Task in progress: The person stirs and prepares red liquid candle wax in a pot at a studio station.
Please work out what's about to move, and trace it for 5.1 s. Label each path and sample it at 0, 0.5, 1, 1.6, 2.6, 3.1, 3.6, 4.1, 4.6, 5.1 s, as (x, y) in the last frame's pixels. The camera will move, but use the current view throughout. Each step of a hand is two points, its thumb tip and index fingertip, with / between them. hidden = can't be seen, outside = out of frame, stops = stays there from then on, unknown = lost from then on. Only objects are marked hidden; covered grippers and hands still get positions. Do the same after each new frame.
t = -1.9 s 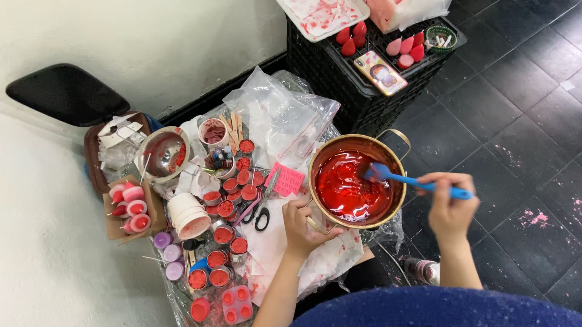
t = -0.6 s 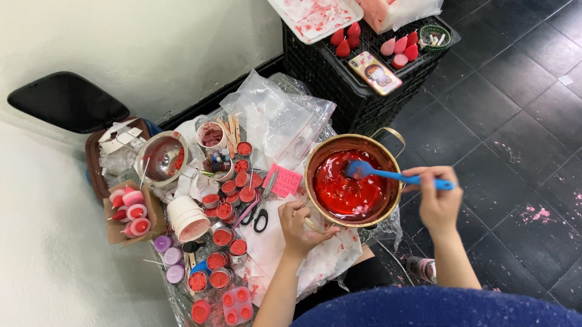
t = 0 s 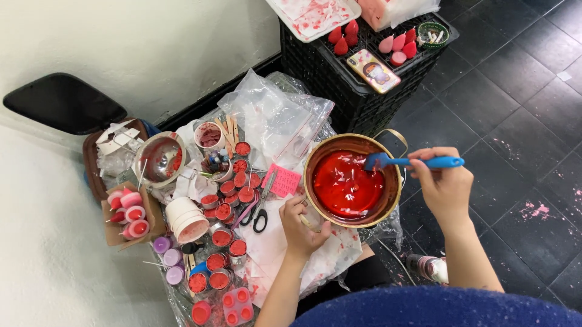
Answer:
blue silicone spatula: (412, 162) (382, 143) (355, 154) (415, 172) (398, 151) (391, 146) (345, 154) (379, 144) (360, 149) (366, 134)
right hand: (416, 159)/(425, 154) (384, 138)/(391, 134) (355, 152)/(359, 146) (435, 155)/(435, 157) (398, 152)/(400, 142) (391, 145)/(400, 140) (347, 158)/(350, 154) (374, 136)/(376, 136) (355, 143)/(354, 147) (364, 130)/(361, 130)

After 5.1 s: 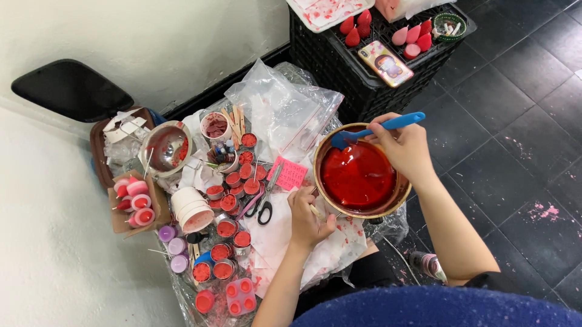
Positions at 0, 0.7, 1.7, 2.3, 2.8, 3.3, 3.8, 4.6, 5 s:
blue silicone spatula: (376, 129) (375, 126) (352, 138) (356, 131) (357, 168) (408, 153) (398, 146) (412, 146) (406, 152)
left hand: (334, 215)/(315, 201) (337, 216)/(316, 203) (330, 214)/(313, 195) (329, 213)/(314, 196) (328, 214)/(312, 193) (342, 222)/(322, 207) (348, 230)/(331, 220) (343, 232)/(326, 219) (344, 222)/(321, 219)
right hand: (374, 125)/(371, 125) (379, 115)/(374, 120) (351, 136)/(345, 140) (356, 128)/(350, 134) (354, 169)/(349, 174) (403, 157)/(407, 149) (397, 150)/(399, 143) (410, 144)/(411, 142) (405, 146)/(404, 147)

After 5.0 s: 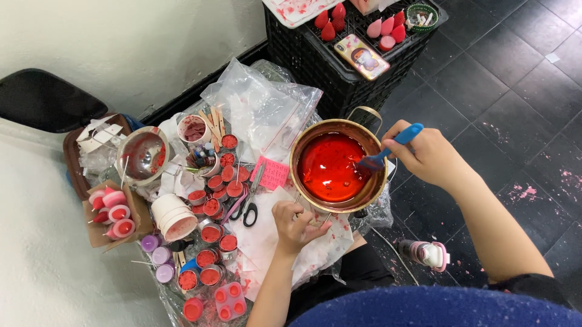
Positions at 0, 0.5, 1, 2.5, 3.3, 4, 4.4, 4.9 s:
blue silicone spatula: (389, 148) (383, 148) (390, 164) (363, 189) (402, 172) (390, 157) (398, 158) (378, 158)
left hand: (331, 221)/(309, 220) (329, 214)/(306, 226) (331, 211)/(306, 223) (337, 217)/(310, 224) (338, 233)/(319, 219) (349, 238)/(324, 232) (349, 230)/(318, 233) (341, 228)/(319, 229)
right hand: (387, 143)/(387, 143) (378, 147)/(381, 143) (388, 155)/(389, 160) (368, 197)/(370, 196) (402, 173)/(411, 169) (391, 161)/(396, 156) (397, 157)/(402, 154) (382, 163)/(383, 159)

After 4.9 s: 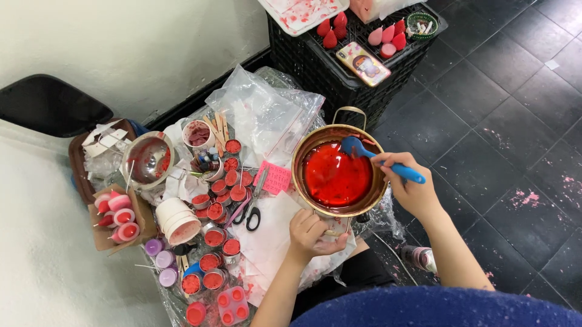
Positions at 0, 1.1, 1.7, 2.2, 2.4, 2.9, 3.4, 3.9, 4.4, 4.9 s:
blue silicone spatula: (382, 161) (405, 160) (397, 159) (414, 155) (404, 151) (403, 152) (403, 146) (397, 146) (397, 143) (395, 137)
left hand: (346, 230)/(325, 232) (349, 227)/(322, 231) (340, 224)/(320, 228) (343, 224)/(319, 230) (341, 225)/(320, 229) (344, 223)/(320, 229) (340, 222)/(316, 229) stops
right hand: (386, 167)/(387, 162) (406, 165)/(409, 161) (399, 164)/(400, 157) (416, 155)/(421, 149) (408, 152)/(410, 148) (403, 151)/(412, 145) (408, 144)/(410, 139) (401, 147)/(399, 143) (400, 140)/(402, 136) (395, 131)/(403, 124)

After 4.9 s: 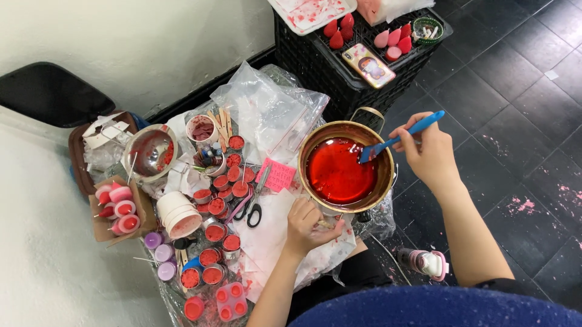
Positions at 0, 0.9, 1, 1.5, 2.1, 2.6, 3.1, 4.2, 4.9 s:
blue silicone spatula: (401, 136) (380, 133) (375, 135) (372, 140) (363, 139) (347, 146) (362, 134) (356, 162) (351, 169)
left hand: (340, 219)/(316, 224) (335, 221)/(313, 225) (334, 221)/(312, 225) (331, 219)/(313, 221) (322, 222)/(310, 225) (318, 221)/(306, 224) (319, 223)/(310, 224) (320, 222)/(311, 224) (314, 220)/(305, 223)
right hand: (401, 130)/(409, 124) (377, 132)/(383, 124) (372, 136)/(376, 127) (371, 140)/(377, 132) (364, 141)/(367, 137) (352, 149)/(350, 145) (367, 131)/(365, 128) (361, 166)/(358, 163) (360, 167)/(354, 170)

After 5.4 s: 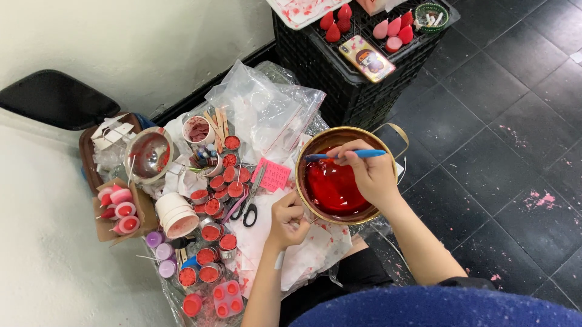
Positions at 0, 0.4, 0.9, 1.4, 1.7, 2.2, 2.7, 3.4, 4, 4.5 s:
blue silicone spatula: (345, 155) (340, 168) (389, 175) (358, 189) (382, 172) (366, 211) (344, 199) (339, 199) (332, 195) (334, 185)
left hand: (302, 220)/(291, 219) (301, 220)/(289, 218) (300, 202)/(293, 189) (306, 204)/(293, 195) (305, 207)/(290, 193) (318, 218)/(289, 198) (314, 212)/(290, 203) stops
right hand: (347, 150)/(339, 155) (342, 166)/(337, 173) (389, 164)/(389, 169) (358, 185)/(365, 192) (386, 172)/(383, 164) (383, 219)/(369, 222) (359, 206)/(347, 209) (353, 214)/(342, 209) (336, 211)/(334, 205) (341, 199)/(335, 192)

